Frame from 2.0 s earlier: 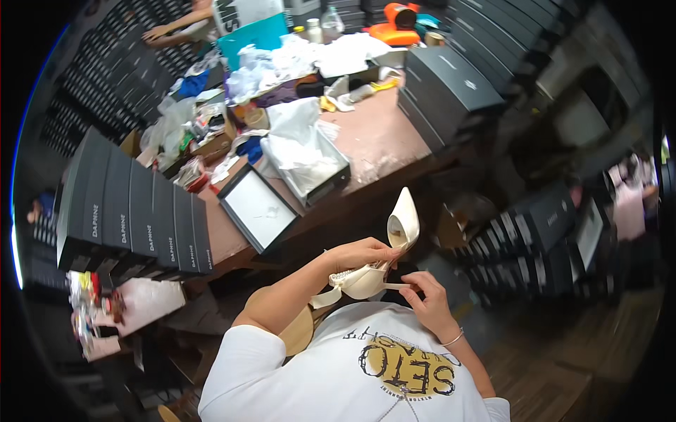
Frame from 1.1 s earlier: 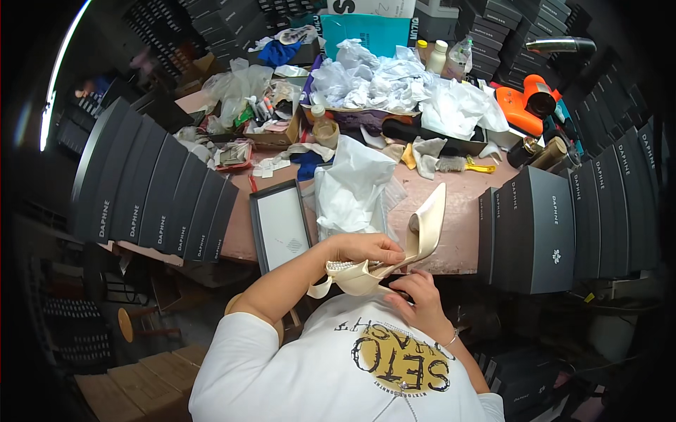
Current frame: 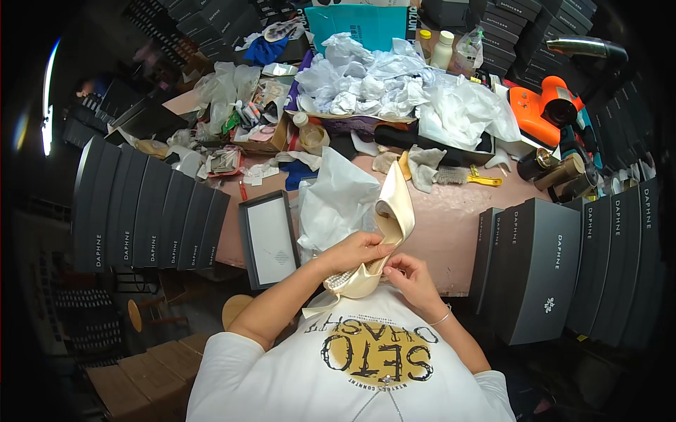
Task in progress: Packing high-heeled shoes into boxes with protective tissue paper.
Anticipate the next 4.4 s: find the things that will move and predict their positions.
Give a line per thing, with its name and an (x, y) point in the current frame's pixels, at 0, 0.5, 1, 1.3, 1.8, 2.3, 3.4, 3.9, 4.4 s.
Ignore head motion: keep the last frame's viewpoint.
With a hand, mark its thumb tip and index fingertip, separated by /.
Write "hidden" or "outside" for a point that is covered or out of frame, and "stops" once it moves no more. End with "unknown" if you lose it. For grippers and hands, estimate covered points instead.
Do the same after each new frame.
cream high-heeled shoe with bow: (378, 249) (369, 247) (359, 261) (376, 208) (366, 219) (373, 225) (398, 229) (397, 228) (401, 216)
left hand: (391, 247)/(389, 258) (378, 242)/(379, 253) (376, 244)/(377, 257) (318, 182)/(360, 186) (332, 205)/(367, 202) (354, 196)/(380, 204) (388, 231)/(384, 204) (382, 224)/(380, 200) (392, 244)/(397, 219)
right hand: (385, 270)/(383, 269) (375, 263)/(373, 265) (389, 262)/(394, 242) (390, 243)/(402, 238) (372, 257)/(386, 243) (367, 288)/(382, 224) (384, 284)/(403, 230) (381, 286)/(402, 232) (402, 263)/(405, 222)

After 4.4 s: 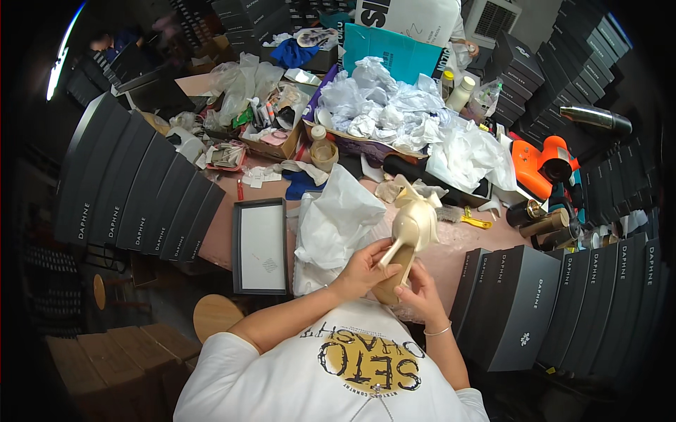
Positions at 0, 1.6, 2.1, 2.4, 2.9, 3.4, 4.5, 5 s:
cream high-heeled shoe with bow: (406, 245) (357, 268) (358, 273) (414, 267) (410, 278) (409, 298) (391, 360) (412, 320)
white tissue shoe bag: (340, 215) (340, 215) (340, 215) (340, 215) (340, 215) (347, 208) (379, 331) (404, 313)
left hand: (397, 270)/(401, 247) (374, 223)/(397, 228) (385, 234)/(407, 240) (408, 242)/(411, 241) (297, 266)/(296, 248) (331, 217)/(330, 209) (372, 336)/(376, 326) (388, 372)/(399, 369)
right hand: (401, 289)/(406, 250) (360, 307)/(368, 288) (358, 312)/(364, 294) (398, 322)/(427, 286) (411, 319)/(437, 283) (421, 322)/(416, 311) (423, 380)/(398, 361) (412, 337)/(406, 315)

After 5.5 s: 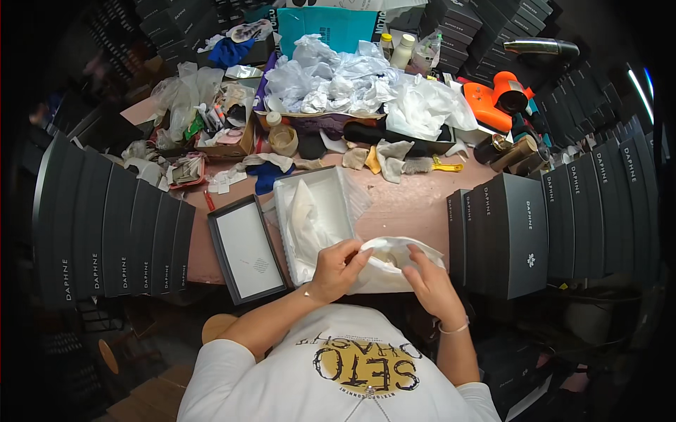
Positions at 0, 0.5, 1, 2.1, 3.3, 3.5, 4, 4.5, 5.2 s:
cream high-heeled shoe with bow: (391, 256) (394, 226) (396, 199) (418, 188) hidden hidden hidden hidden hidden
white tissue shoe bag: (393, 269) (420, 261) (404, 200) (418, 196) (324, 203) (312, 205) (321, 215) (321, 212) hidden
dark gray DAPHNE shoebox lid: (247, 249) (247, 249) (247, 249) (247, 249) (247, 249) (247, 249) (247, 249) (241, 248) (329, 219)
white ribbed packing sheet: (357, 200) (357, 200) (351, 204) (330, 220) (350, 193) (350, 193) (361, 206) (354, 200) (274, 203)
left hand: (370, 259)/(371, 256) (416, 245)/(419, 233) (289, 280)/(302, 290) (332, 244)/(322, 228) (309, 211)/(304, 200) (324, 222)/(316, 216) (340, 230)/(330, 224) (286, 257)/(269, 249) (299, 272)/(292, 251)
right hand: (404, 274)/(408, 259) (428, 268)/(425, 252) (365, 229)/(367, 212) (439, 176)/(446, 166) (335, 246)/(340, 209) (333, 232)/(338, 206) (373, 202)/(368, 207) (349, 257)/(353, 220) (356, 223)/(360, 216)

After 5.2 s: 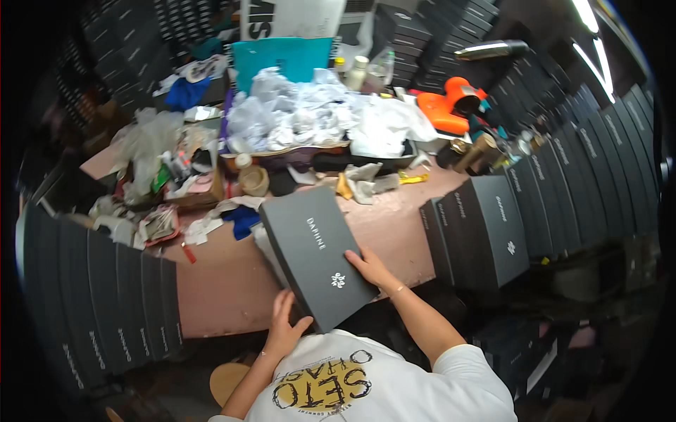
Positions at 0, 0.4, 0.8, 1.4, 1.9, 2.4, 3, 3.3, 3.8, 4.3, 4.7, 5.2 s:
dark gray shoebox base: (306, 268) (297, 270) (418, 257) (494, 237) stops
dark gray DAPHNE shoebox lid: (319, 254) (301, 260) (421, 242) (530, 225) stops
dark gray shoebox base: hidden hidden hidden (75, 369) (81, 367) (297, 290) (328, 261) stops
dark gray DAPHNE shoebox lid: (51, 301) (51, 301) (51, 301) (51, 301) hidden (305, 283) (257, 286) (245, 289) (216, 293) stops
white ribbed packing sheet: hidden hidden hidden hidden hidden hidden (328, 258) (328, 258) (328, 261) (271, 273) (261, 270) (244, 271)
left hand: (301, 311)/(288, 292) (273, 274)/(275, 274) (364, 289)/(365, 264) unknown
right hand: (344, 254)/(345, 245) (319, 255)/(325, 250) (465, 269)/(467, 237) (421, 272)/(423, 233) (58, 299)/(69, 258) (324, 283)/(329, 270) (302, 318)/(293, 294) (301, 322)/(287, 291) (345, 265)/(344, 260) (332, 295)/(332, 283) (335, 293)/(335, 285) (312, 295)/(307, 289)

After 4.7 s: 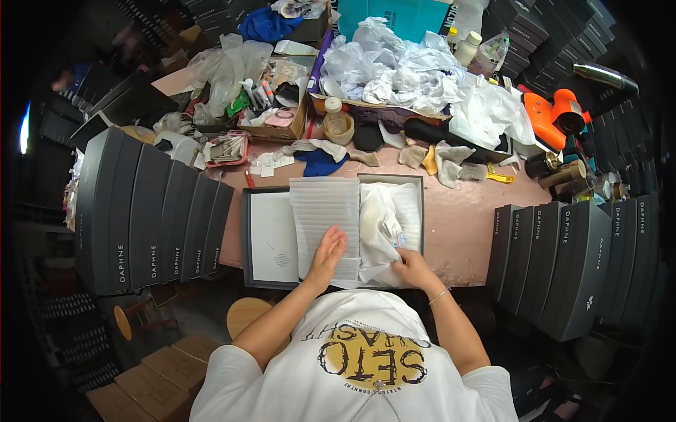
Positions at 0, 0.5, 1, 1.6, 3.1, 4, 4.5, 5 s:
cream high-heeled shoe with bow: (377, 230) (366, 232) (350, 199) (406, 191) (349, 253) (345, 259) (346, 261) (352, 259)
white tissue shoe bag: (378, 232) (368, 231) (336, 235) (311, 217) (273, 178) stops
white shoe toe insert: hidden hidden hidden (424, 220) (344, 235) (342, 242) (347, 241) hidden
white and blue paper tags: hidden (379, 243) (379, 243) (379, 243) (367, 226) (371, 228) (375, 224) (375, 224)
left hand: (343, 242)/(339, 227) (362, 270)/(341, 233) (306, 219)/(328, 217) (262, 227)/(272, 216) (324, 235)/(355, 237) (325, 238)/(352, 237) (319, 237)/(347, 237) (325, 228)/(348, 227)
right hand: (386, 264)/(389, 256) (364, 261)/(362, 253) (334, 275)/(328, 258) (420, 229)/(431, 214) (371, 239)/(373, 231) (373, 243)/(378, 235) (366, 255)/(367, 246) (321, 225)/(335, 237)

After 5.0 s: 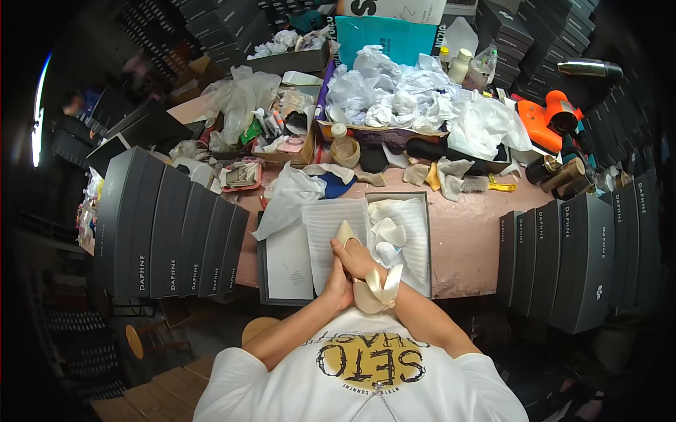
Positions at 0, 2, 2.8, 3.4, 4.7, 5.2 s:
white ribbed packing sheet: (325, 230) (325, 230) (325, 230) (325, 230) (377, 253) (365, 251)
cream high-heeled shoe with bow: (362, 274) (339, 264) (350, 273) (351, 270) (326, 244) (326, 244)
left hand: (335, 246)/(357, 245) (335, 257)/(355, 255) (336, 253)/(361, 255) (342, 258)/(360, 263) (403, 265)/(389, 260) (434, 299)/(435, 286)
right hand: (331, 243)/(345, 255) (364, 275)/(360, 264) (367, 264)/(368, 253) (387, 260)/(393, 245) (439, 241)/(442, 234) (406, 261)/(402, 244)

